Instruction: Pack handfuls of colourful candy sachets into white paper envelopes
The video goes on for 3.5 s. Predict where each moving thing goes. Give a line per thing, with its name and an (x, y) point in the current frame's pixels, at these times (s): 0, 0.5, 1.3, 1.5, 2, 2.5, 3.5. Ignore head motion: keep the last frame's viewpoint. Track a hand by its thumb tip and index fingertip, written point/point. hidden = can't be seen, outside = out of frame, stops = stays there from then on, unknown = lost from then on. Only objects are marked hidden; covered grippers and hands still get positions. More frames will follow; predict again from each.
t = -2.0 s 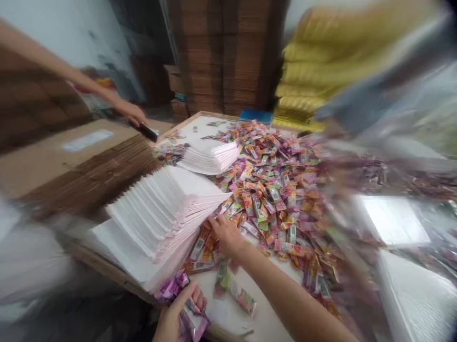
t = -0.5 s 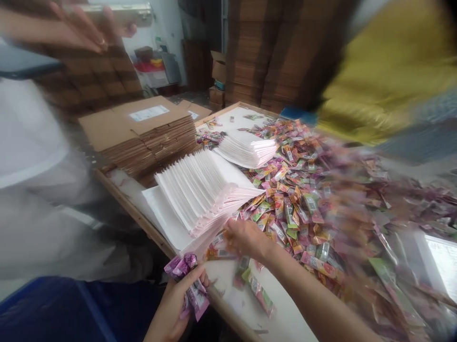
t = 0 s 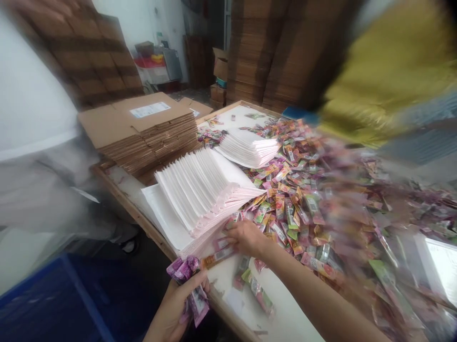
bunch of purple and mixed candy sachets: (191, 287) (232, 260) (216, 274) (213, 276) (243, 287) (205, 281) (206, 280)
orange candy sachets: (218, 253) (267, 243) hidden hidden hidden hidden hidden
green candy sachets: hidden hidden hidden hidden (260, 248) (255, 248) (244, 248)
left hand: (204, 269)/(203, 273) (248, 255)/(241, 237) unknown
right hand: (232, 240)/(234, 244) (259, 255)/(260, 254) (263, 219)/(258, 228) (265, 207)/(269, 209) (276, 257)/(265, 249) (280, 259)/(269, 253) (250, 257)/(253, 249)

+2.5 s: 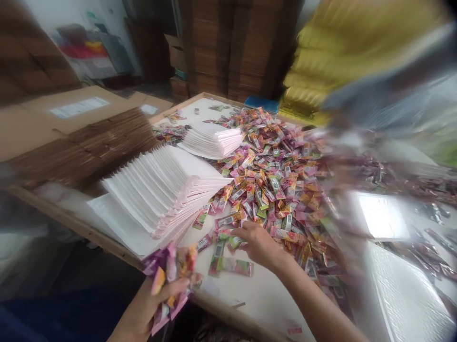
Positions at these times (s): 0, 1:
right hand: (248, 241)/(238, 238) (222, 247)/(225, 238)

